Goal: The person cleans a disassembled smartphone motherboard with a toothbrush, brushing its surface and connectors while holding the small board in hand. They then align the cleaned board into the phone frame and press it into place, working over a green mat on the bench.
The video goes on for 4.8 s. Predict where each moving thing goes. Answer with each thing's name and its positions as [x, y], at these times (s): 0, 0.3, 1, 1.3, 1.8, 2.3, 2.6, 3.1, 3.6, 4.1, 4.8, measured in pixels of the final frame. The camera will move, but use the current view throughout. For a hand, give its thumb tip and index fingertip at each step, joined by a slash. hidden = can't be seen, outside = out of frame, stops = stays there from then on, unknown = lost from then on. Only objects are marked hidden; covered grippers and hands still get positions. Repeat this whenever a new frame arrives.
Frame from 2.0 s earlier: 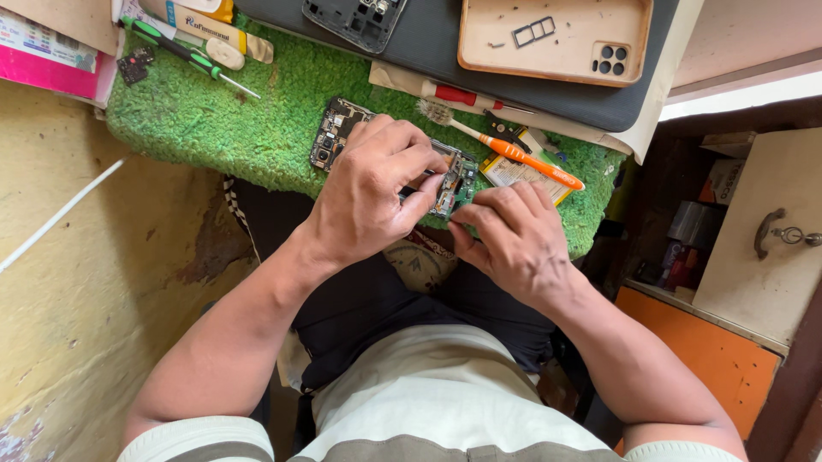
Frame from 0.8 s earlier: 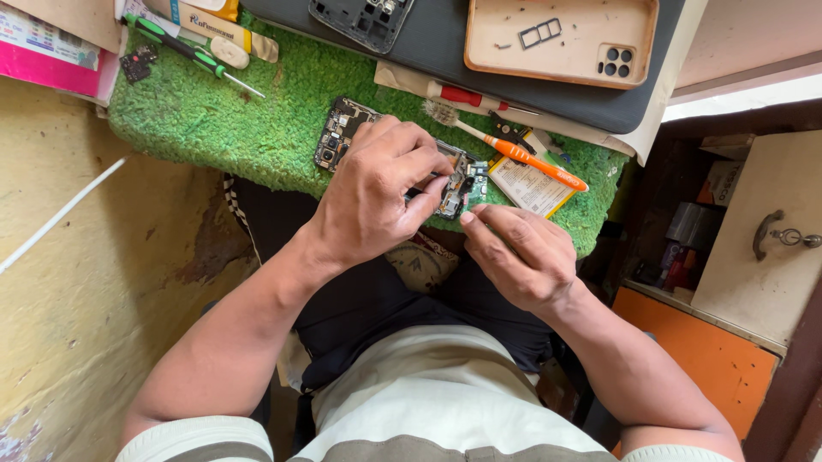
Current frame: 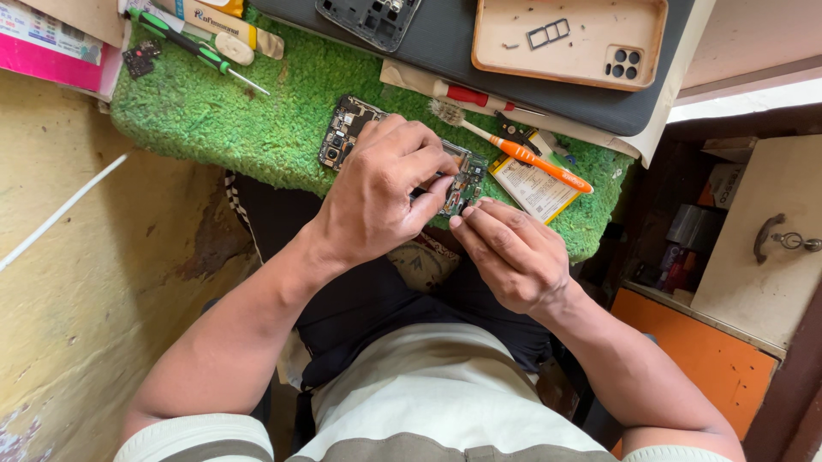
left hand: [447, 186]/[449, 169] [447, 186]/[449, 169] [445, 185]/[449, 169] [446, 184]/[450, 169] [447, 187]/[448, 172] [448, 185]/[449, 170] [448, 186]/[450, 172] [448, 185]/[450, 173] [449, 186]/[451, 171] [450, 189]/[451, 172] [460, 199]/[460, 182]
right hand: [472, 242]/[456, 218] [467, 241]/[455, 220] [467, 236]/[447, 220] [466, 233]/[447, 219] [468, 229]/[459, 219] [464, 227]/[458, 207] [467, 224]/[457, 206] [467, 221]/[453, 203] [468, 227]/[454, 206] [461, 222]/[456, 208] [460, 226]/[467, 198]

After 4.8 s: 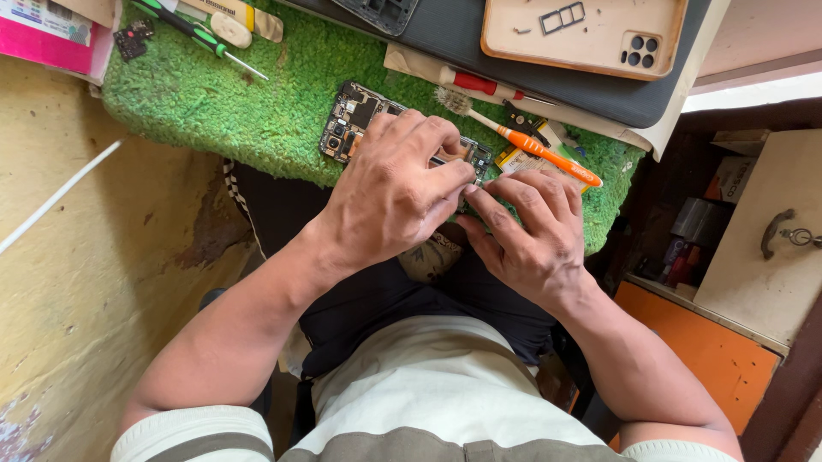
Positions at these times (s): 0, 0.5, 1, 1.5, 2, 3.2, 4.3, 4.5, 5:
disassembled smartphone frame: [403, 149] [402, 148] [397, 148] [390, 147] [387, 148] [385, 150] [392, 148] [391, 148] [404, 166]
small green circuit board: [474, 173] [475, 171] [469, 173] [462, 176] [456, 170] [446, 183] [451, 179] [456, 180] [465, 195]
left hand: [463, 190]/[464, 173] [464, 188]/[459, 166] [459, 188]/[457, 162] [451, 192]/[448, 169] [443, 181]/[439, 166] [438, 177]/[438, 163] [428, 199]/[438, 154] [422, 219]/[442, 149] [431, 233]/[455, 167]
right hand: [463, 217]/[471, 190] [468, 217]/[470, 190] [463, 220]/[463, 192] [455, 220]/[459, 194] [450, 220]/[451, 191] [450, 232]/[443, 206] [457, 227]/[447, 205] [471, 215]/[476, 204] [489, 200]/[485, 187]

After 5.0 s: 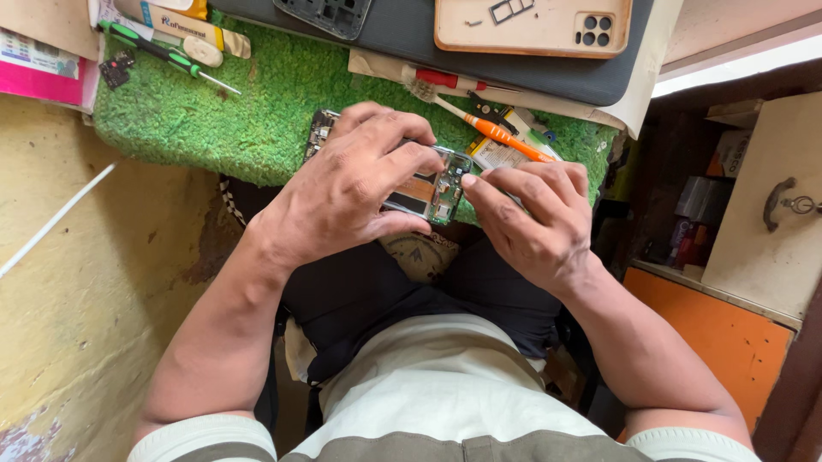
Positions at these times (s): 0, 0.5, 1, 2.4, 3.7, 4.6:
disassembled smartphone frame: [388, 167] [404, 202] [409, 203] [413, 224] [420, 240] [430, 292]
small green circuit board: [451, 190] [469, 227] [483, 214] [492, 228] [496, 251] [504, 315]
left hand: [421, 230]/[437, 163] [436, 269]/[453, 201] [454, 260]/[459, 185] [470, 261]/[466, 213] [470, 301]/[471, 219] [466, 370]/[465, 274]
right hand: [478, 194]/[469, 180] [491, 209]/[482, 206] [521, 180]/[528, 162] [512, 205]/[504, 202] [532, 229]/[519, 193] [517, 276]/[520, 255]

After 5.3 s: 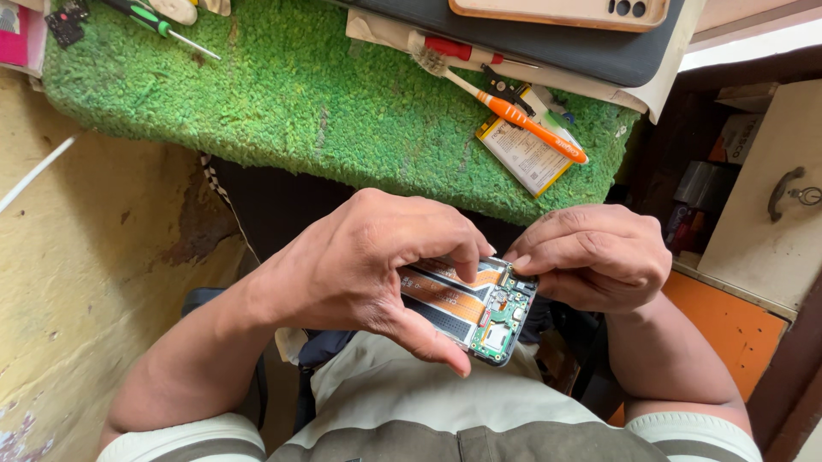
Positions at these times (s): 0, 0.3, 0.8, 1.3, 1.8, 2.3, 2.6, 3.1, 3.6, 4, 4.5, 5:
disassembled smartphone frame: [432, 289] [431, 291] [430, 295] [430, 295] [430, 296] [430, 296] [431, 229] [463, 233] [457, 239] [453, 237] [522, 281] [503, 267]
small green circuit board: [505, 320] [504, 322] [503, 327] [500, 327] [500, 327] [500, 328] [511, 232] [516, 210] [507, 225] [503, 222] [515, 202] [502, 318]
left hand: [459, 376]/[457, 273] [457, 381]/[455, 277] [457, 385]/[457, 279] [455, 380]/[454, 274] [456, 383]/[449, 278] [456, 383]/[448, 276] [497, 294]/[469, 202] [481, 226]/[478, 172] [474, 235]/[473, 212] [471, 226]/[466, 213] [494, 240]/[510, 187] [466, 307]/[479, 289]
right hand: [523, 280]/[526, 253] [523, 287]/[525, 259] [520, 285]/[525, 265] [518, 297]/[515, 261] [517, 286]/[511, 271] [519, 268]/[515, 271] [550, 223]/[541, 162] [513, 230]/[519, 187] [506, 239]/[521, 192] [504, 238]/[516, 193] [530, 218]/[534, 159] [543, 271]/[534, 235]

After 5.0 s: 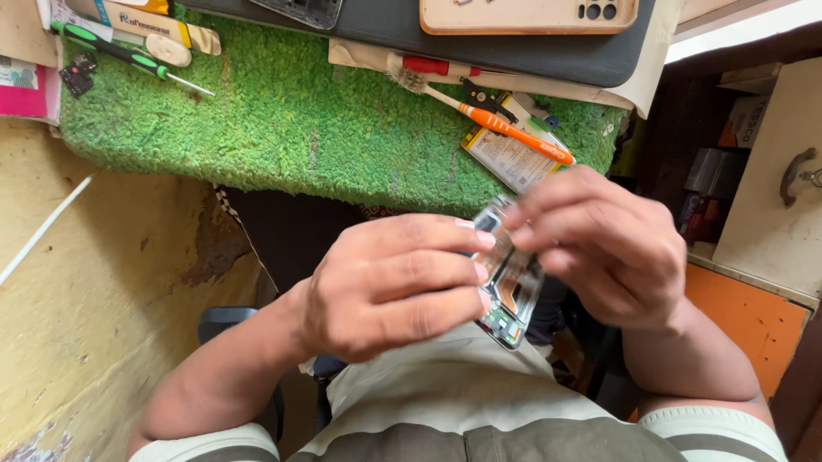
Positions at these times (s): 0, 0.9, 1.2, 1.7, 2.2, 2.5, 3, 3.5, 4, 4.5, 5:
disassembled smartphone frame: [498, 272] [472, 235] [472, 234] [474, 234] [466, 212] [465, 211] [466, 215] stops
small green circuit board: [500, 322] [491, 302] [490, 302] [483, 295] stops
left hand: [464, 313]/[474, 296] [454, 307]/[469, 282] [455, 302]/[468, 281] [445, 283]/[454, 265] [443, 298]/[456, 284] [449, 305]/[461, 287] [452, 302]/[456, 283] [451, 293]/[454, 278] [449, 293]/[454, 275] [449, 291]/[454, 265] [445, 300]/[453, 271]
right hand: [537, 274]/[528, 238] [498, 315]/[504, 269] [500, 312]/[502, 273] [508, 292]/[512, 272] [492, 295]/[502, 257] [492, 305]/[502, 266] [489, 308]/[500, 264] [502, 306]/[503, 272] [497, 283]/[500, 276] [505, 285]/[512, 256] [499, 296]/[507, 260]

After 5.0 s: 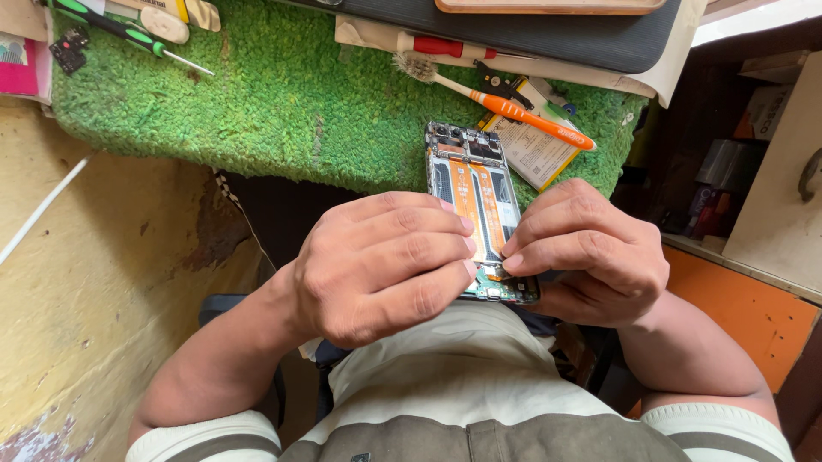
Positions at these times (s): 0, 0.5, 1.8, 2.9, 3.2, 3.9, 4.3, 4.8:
disassembled smartphone frame: [478, 209] [477, 203] [480, 196] [503, 157] [485, 159] [479, 216] [462, 203] [372, 144]
small green circuit board: [496, 286] [490, 296] [496, 293] hidden hidden [555, 172] [529, 169] [456, 151]
left hand: [452, 293]/[461, 264] [456, 297]/[453, 288] [451, 301]/[451, 291] [476, 224]/[463, 115] [464, 220]/[454, 108] [428, 203]/[482, 235] [423, 198]/[433, 170] [356, 113]/[365, 106]
right hand: [506, 289]/[516, 253] [511, 287]/[523, 276] [506, 268]/[519, 263] [608, 169]/[600, 160] [617, 163]/[577, 159] [583, 189]/[598, 161] [550, 193]/[557, 166] [555, 170]/[572, 156]

